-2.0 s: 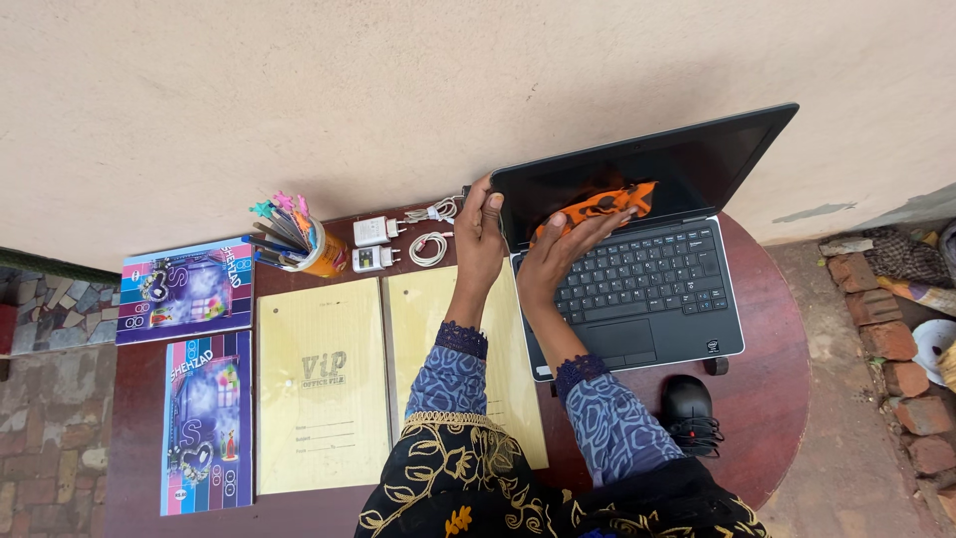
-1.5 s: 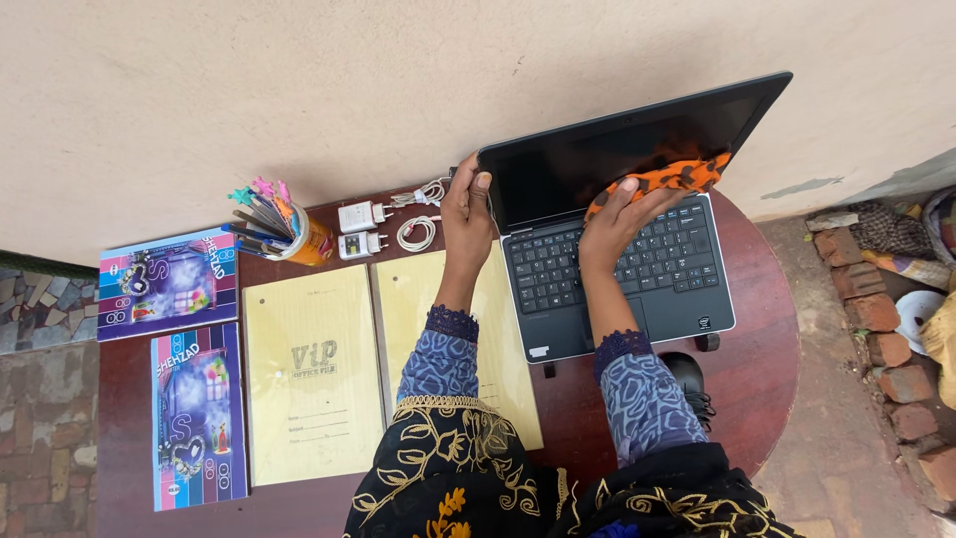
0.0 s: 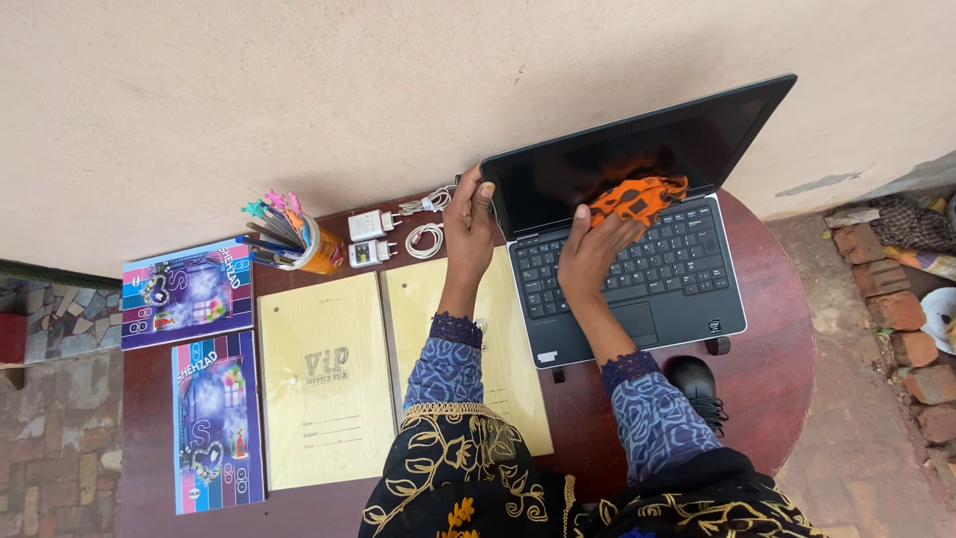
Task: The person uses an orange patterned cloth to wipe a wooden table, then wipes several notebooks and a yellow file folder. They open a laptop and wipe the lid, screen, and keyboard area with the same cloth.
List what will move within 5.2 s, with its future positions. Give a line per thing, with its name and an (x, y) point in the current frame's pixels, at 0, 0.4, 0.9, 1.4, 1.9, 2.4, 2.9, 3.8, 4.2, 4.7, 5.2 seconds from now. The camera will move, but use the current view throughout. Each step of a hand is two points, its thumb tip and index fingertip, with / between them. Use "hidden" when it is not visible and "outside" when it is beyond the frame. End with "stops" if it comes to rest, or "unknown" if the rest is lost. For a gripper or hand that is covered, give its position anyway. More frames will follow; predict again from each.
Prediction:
orange patterned cloth: (636, 200) (523, 251) (685, 215) (524, 290) (585, 288) (664, 265) (556, 306) (520, 200) (597, 228) (537, 265) (641, 279)
left hand: (491, 182)/(494, 158) (486, 182)/(483, 160) (484, 183)/(486, 160) (470, 221)/(467, 201) (515, 340)/(519, 318) (531, 360)/(512, 331) (538, 366)/(520, 331) stops
right hand: (578, 212)/(630, 200) (510, 280)/(499, 252) (689, 236)/(681, 208) (537, 317)/(524, 286) (545, 317)/(551, 270) (627, 272)/(643, 234) (547, 328)/(526, 299) (506, 247)/(488, 214) (589, 261)/(597, 234) (513, 308)/(521, 277) (638, 325)/(650, 290)

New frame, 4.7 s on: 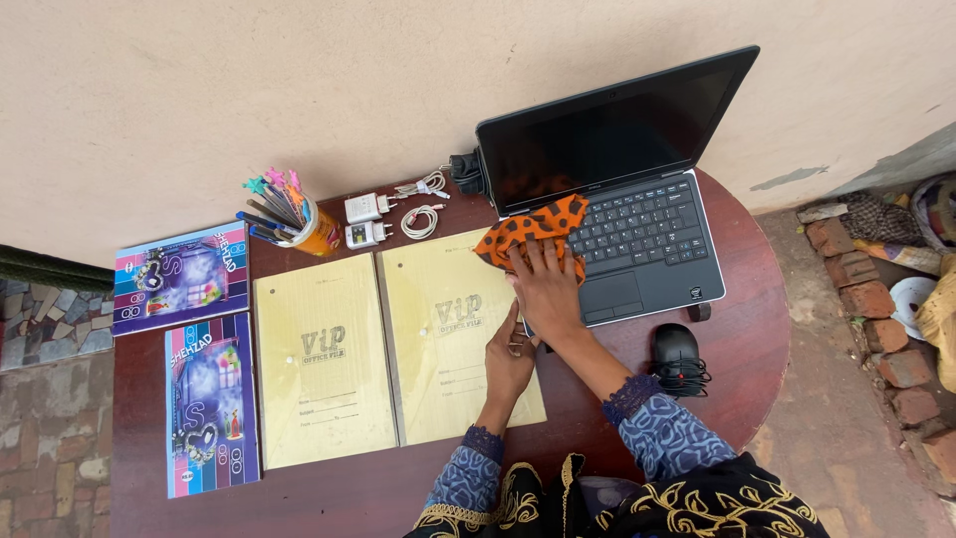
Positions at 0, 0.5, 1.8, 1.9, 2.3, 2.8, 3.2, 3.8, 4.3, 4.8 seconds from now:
orange patterned cloth: (533, 235) (633, 245) (634, 228) (585, 232) (582, 228) (700, 212) (624, 278) (603, 303) (644, 287) (640, 289)
right hand: (511, 278)/(518, 248) (632, 289)/(642, 255) (598, 234)/(621, 205) (548, 248)/(568, 213) (581, 252)/(563, 229) (670, 232)/(696, 204) (595, 328)/(612, 281) (588, 345)/(593, 308) (632, 305)/(652, 283) (607, 293)/(652, 269)

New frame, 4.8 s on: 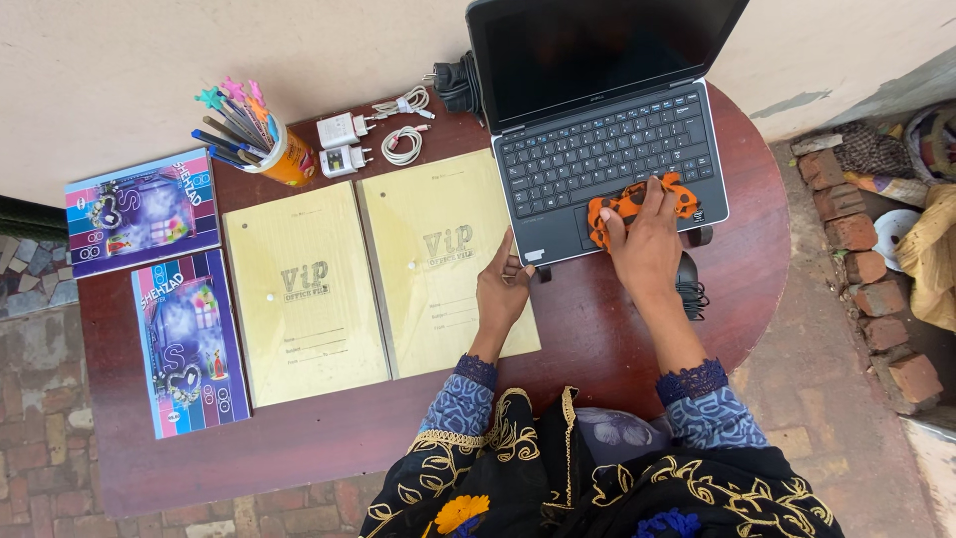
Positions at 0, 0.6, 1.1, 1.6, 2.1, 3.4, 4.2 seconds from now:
orange patterned cloth: (641, 208) (558, 211) (633, 203) (608, 202) (564, 211) (601, 205) (640, 131)
left hand: (533, 272)/(509, 227) (531, 272)/(509, 228) (536, 275)/(514, 231) (524, 270)/(509, 237) (582, 258)/(574, 222) (583, 229)/(576, 172) (550, 264)/(508, 220)
right hand: (606, 214)/(654, 185) (532, 243)/(552, 201) (610, 204)/(649, 182) (594, 213)/(622, 188) (588, 228)/(613, 180) (587, 225)/(616, 165) (596, 120)/(649, 96)

